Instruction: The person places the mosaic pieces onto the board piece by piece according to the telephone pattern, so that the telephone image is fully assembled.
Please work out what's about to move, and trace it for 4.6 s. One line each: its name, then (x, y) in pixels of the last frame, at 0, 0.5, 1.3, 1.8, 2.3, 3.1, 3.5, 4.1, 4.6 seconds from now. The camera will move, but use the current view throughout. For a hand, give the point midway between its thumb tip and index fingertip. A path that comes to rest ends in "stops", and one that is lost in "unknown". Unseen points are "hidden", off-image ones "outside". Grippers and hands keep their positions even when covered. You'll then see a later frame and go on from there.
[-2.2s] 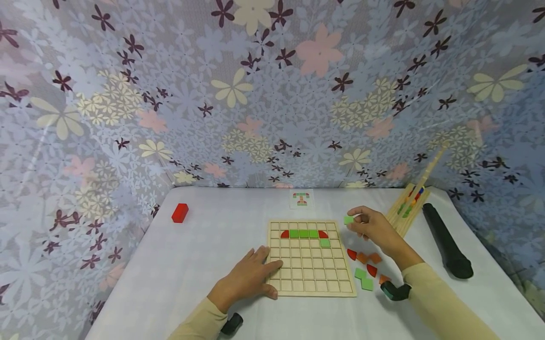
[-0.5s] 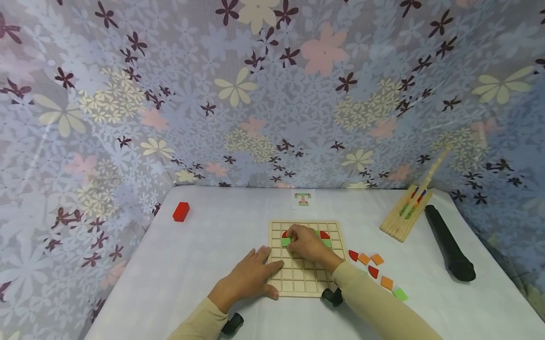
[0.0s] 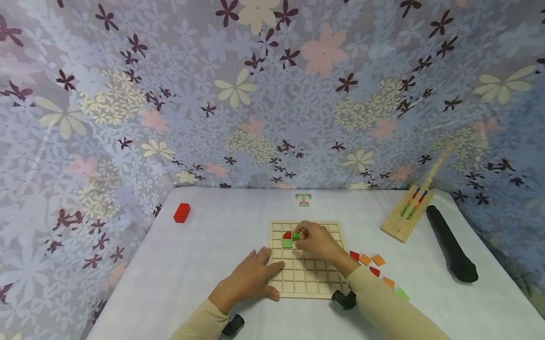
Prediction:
orange square tile: (378, 260) (378, 260) (378, 260) (382, 258) (385, 255) (368, 229) (349, 227) (324, 234) (308, 243)
right hand: (302, 237) (367, 231) (384, 260) (389, 258) (386, 253) (372, 228) (353, 227) (330, 233) (315, 241)

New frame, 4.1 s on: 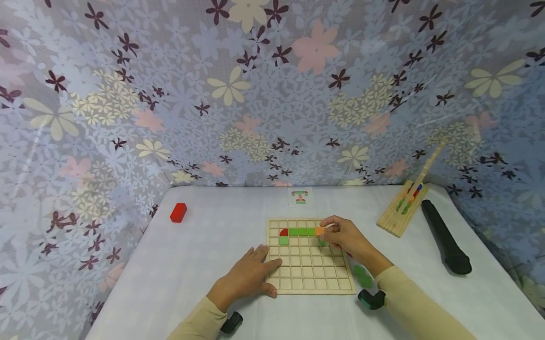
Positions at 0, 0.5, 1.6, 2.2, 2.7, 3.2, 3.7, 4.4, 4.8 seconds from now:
orange square tile: (320, 230) (304, 240) stops
orange square tile: (361, 255) (361, 255) (361, 255) (362, 255) (366, 243) (366, 226) (352, 226) (327, 232) (309, 245)
right hand: (326, 229) (312, 238) (365, 247) (365, 253) (366, 240) (367, 224) (355, 225) (333, 232) (316, 244)

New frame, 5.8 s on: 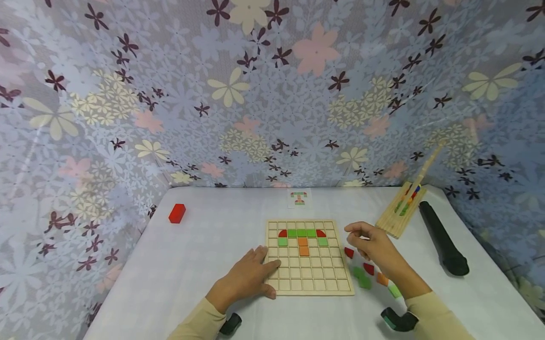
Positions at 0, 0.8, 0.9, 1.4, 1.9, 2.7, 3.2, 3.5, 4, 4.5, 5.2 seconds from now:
orange square tile: (382, 279) (382, 279) (383, 279) (386, 280) (385, 277) (383, 268) (355, 253) (326, 253) (305, 261) stops
right hand: (350, 234) (386, 271) (385, 273) (388, 279) (390, 277) (382, 262) (357, 251) (332, 252) (312, 261) (323, 253) (358, 242)

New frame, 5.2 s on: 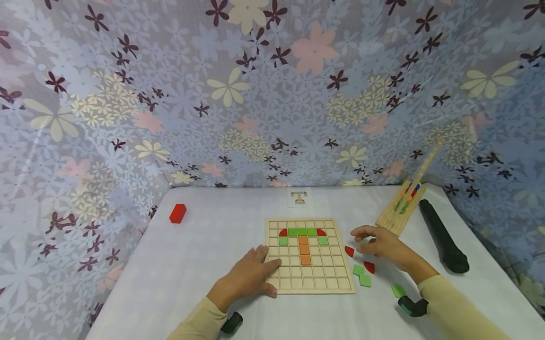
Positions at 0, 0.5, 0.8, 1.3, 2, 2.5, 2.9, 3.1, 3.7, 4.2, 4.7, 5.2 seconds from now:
red quarter-circle tile: (349, 250) (350, 250) (364, 243) (361, 246) (361, 228) (345, 230) (322, 247) (318, 255) (316, 260) stops
right hand: (358, 240) (352, 250) (360, 247) (366, 247) (365, 227) (348, 230) (328, 247) (323, 255) (327, 259) (370, 235) (371, 263) (375, 264)

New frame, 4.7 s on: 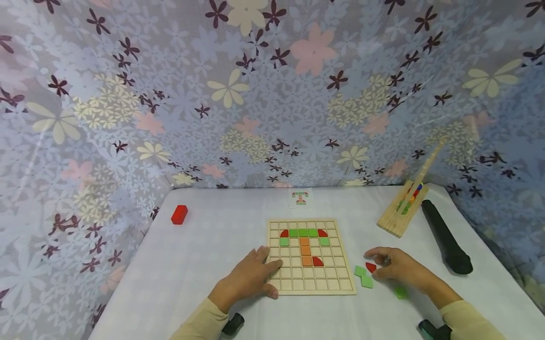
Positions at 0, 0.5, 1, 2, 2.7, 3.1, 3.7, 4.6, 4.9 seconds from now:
red quarter-circle tile: (371, 267) (374, 264) (376, 252) (344, 225) (297, 259) stops
right hand: (373, 264) (377, 265) (375, 251) (346, 226) (302, 259) (302, 261) (304, 260) (379, 265) (399, 283)

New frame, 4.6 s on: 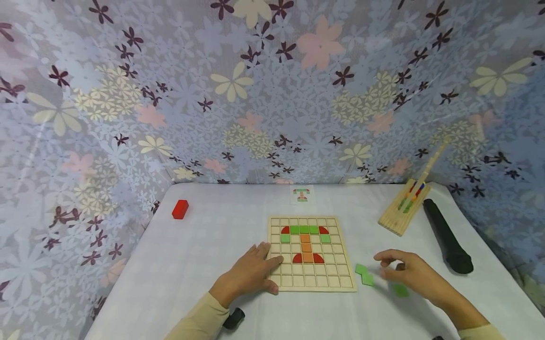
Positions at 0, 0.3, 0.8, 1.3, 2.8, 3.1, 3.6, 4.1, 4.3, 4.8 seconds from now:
green square tile: (401, 290) (401, 290) (400, 288) (406, 278) (321, 267) stops
right hand: (380, 263) (400, 281) (401, 288) (407, 272) (327, 267) (327, 269) (328, 267) (364, 241) (368, 252) (361, 269)

